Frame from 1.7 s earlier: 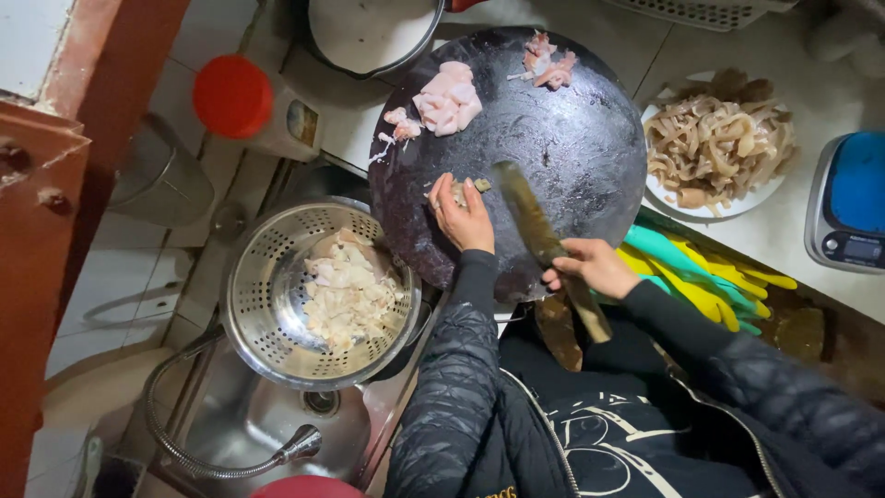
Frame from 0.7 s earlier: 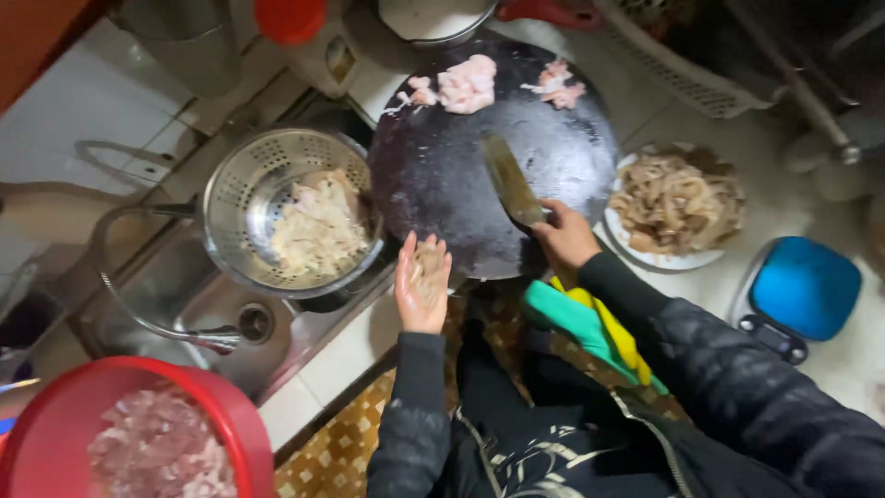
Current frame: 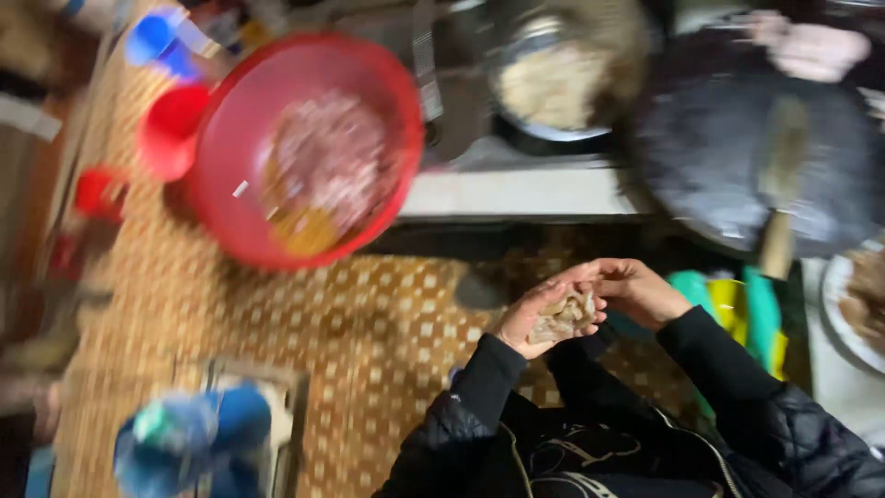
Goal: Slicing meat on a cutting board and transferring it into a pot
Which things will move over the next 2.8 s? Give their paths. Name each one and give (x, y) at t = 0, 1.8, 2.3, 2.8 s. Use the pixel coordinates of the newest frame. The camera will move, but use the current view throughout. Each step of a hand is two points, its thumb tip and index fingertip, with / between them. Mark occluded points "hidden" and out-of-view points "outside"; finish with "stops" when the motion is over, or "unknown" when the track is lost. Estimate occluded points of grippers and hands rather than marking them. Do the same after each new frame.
handful of chopped meat bits: (564, 317) hidden hidden outside
right hand: (584, 287)/(574, 278) outside outside outside

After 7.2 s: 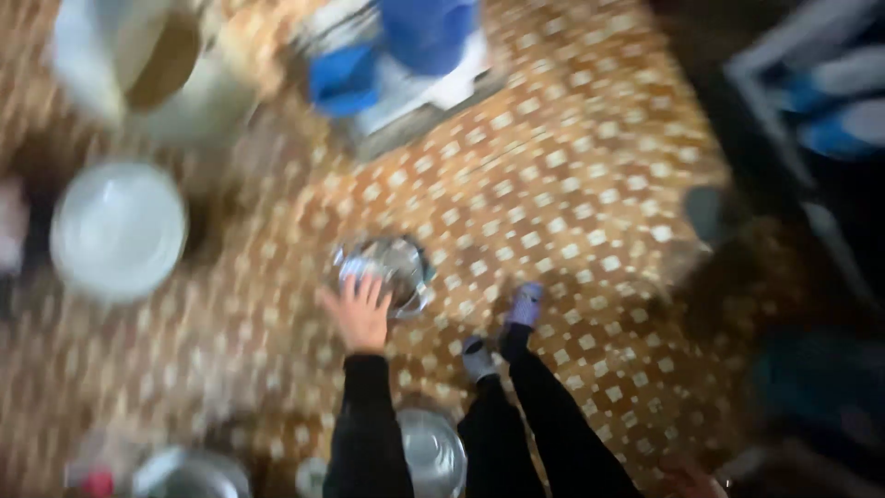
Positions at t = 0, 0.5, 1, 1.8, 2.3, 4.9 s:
left hand: (318, 295)/(349, 274) (485, 233)/(490, 217) outside outside outside outside

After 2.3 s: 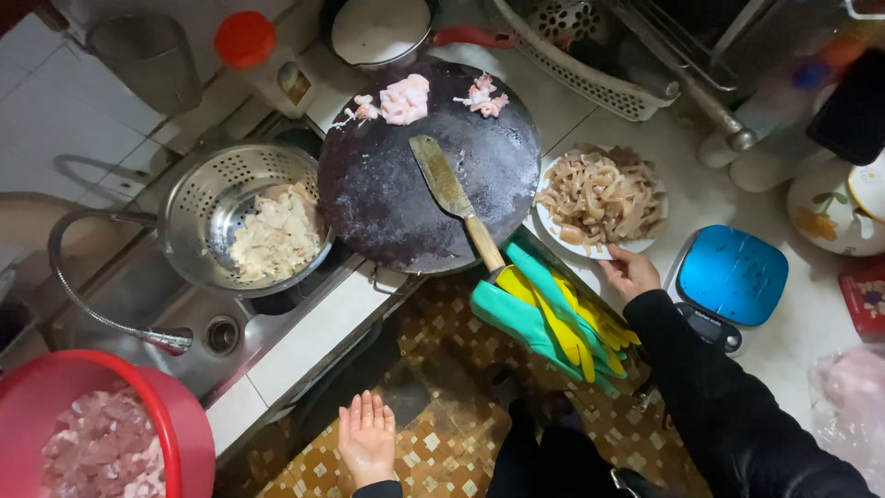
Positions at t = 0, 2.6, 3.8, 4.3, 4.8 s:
white plate of sliced meat strips: (600, 201) (719, 370) outside outside outside
left hand: (342, 409)/(356, 397) (589, 226)/(599, 225) outside outside outside
right hand: (613, 246)/(616, 243) (768, 414)/(738, 382) outside outside outside

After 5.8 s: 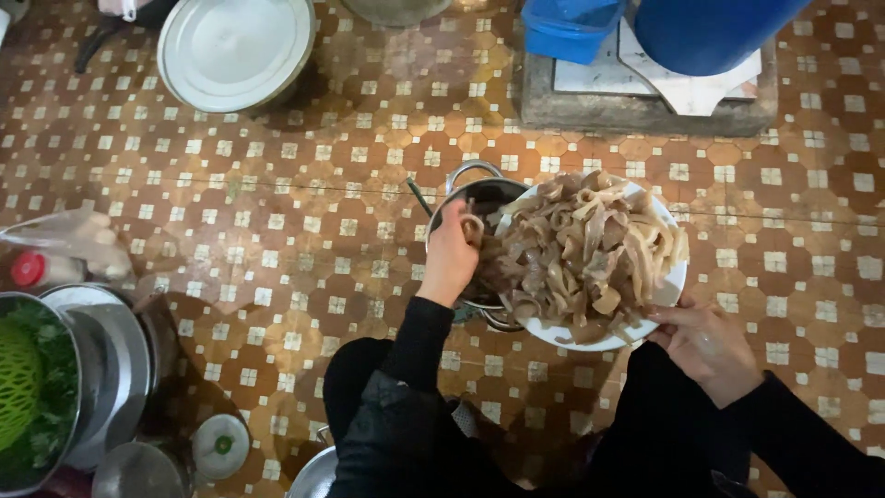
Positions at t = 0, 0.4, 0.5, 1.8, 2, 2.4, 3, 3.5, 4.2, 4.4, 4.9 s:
left hand: (466, 244)/(465, 203) (476, 242)/(480, 237) (478, 233)/(484, 219) (558, 225)/(552, 171) (562, 245)/(584, 195) (537, 220)/(539, 218) (489, 220)/(479, 219) (561, 312)/(573, 219) (501, 228)/(510, 231) (478, 221)/(482, 199) (496, 200)/(483, 215)
right hand: (652, 309)/(657, 300) (664, 309)/(665, 306) (662, 306)/(669, 303) (673, 303)/(661, 298) (668, 299)/(653, 292) (681, 295)/(671, 289) (677, 298)/(667, 292) (693, 299)/(696, 306) (687, 295)/(675, 290) (693, 293)/(674, 285) (682, 290)/(664, 281)

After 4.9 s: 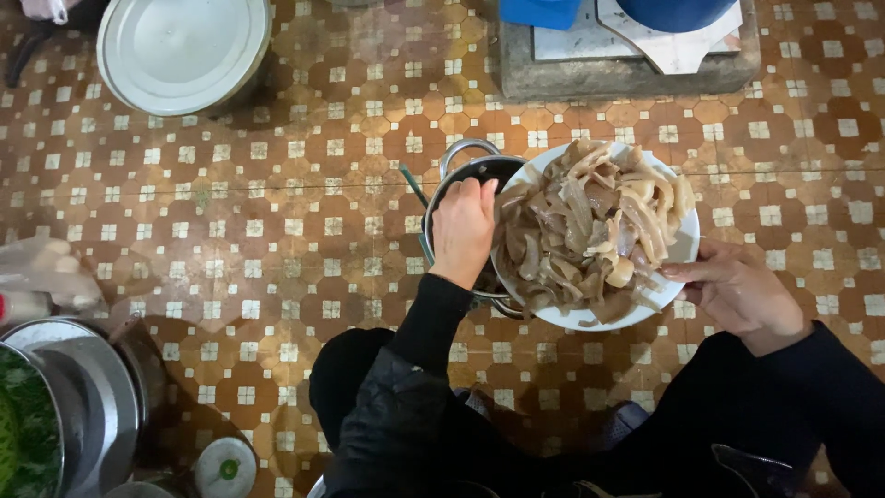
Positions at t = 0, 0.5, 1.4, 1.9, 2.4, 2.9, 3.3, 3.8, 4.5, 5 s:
left hand: (494, 185)/(480, 203) (472, 219)/(476, 221) (632, 270)/(651, 211) (624, 226)/(622, 220) (607, 331)/(628, 268) (565, 290)/(578, 281) (550, 273)/(558, 277) (502, 250)/(504, 219) (458, 222)/(464, 211) (538, 262)/(543, 215)
right hand: (695, 260)/(674, 253) (691, 264)/(704, 270) (669, 267)/(674, 262) (680, 264)/(694, 269) (674, 268)/(695, 269) (688, 261)/(687, 268) (672, 273)/(698, 270) (684, 271)/(715, 279) (683, 278)/(713, 277) (689, 273)/(718, 280)

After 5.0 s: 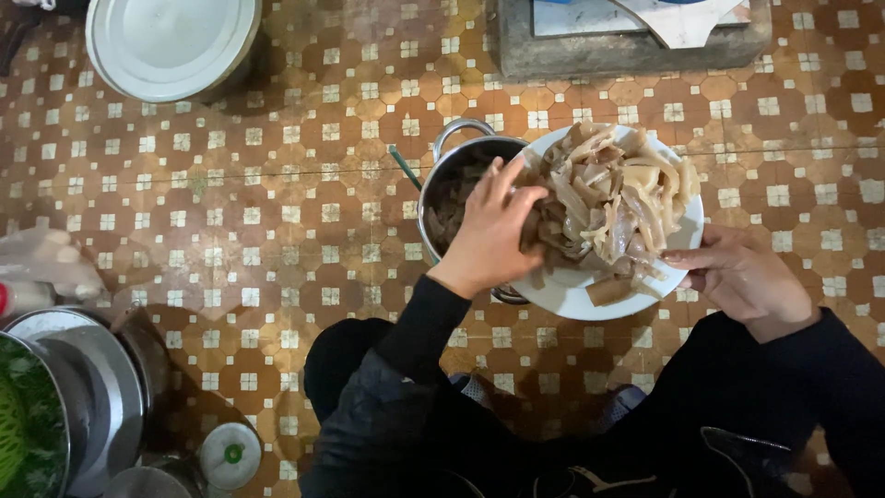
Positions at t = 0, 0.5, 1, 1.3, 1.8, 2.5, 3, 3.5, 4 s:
white plate of sliced meat strips: (597, 221) (595, 221) (596, 224) (596, 225) (595, 223) (595, 225) (596, 225) (612, 233) (615, 237)
left hand: (536, 246)/(541, 198) (495, 202)/(503, 205) (461, 203)/(465, 183) (460, 209)/(478, 210) (596, 229)/(554, 132) (586, 218)/(582, 217) (513, 174)/(466, 154) (488, 178)/(485, 182) (472, 194)/(471, 195)
right hand: (691, 256)/(721, 262) (677, 256)/(681, 249) (673, 261)/(713, 259) (685, 258)/(715, 261) (673, 258)/(671, 249) (674, 261)/(704, 257) (675, 259)/(672, 254) (694, 270)/(687, 266) (718, 268)/(706, 272)

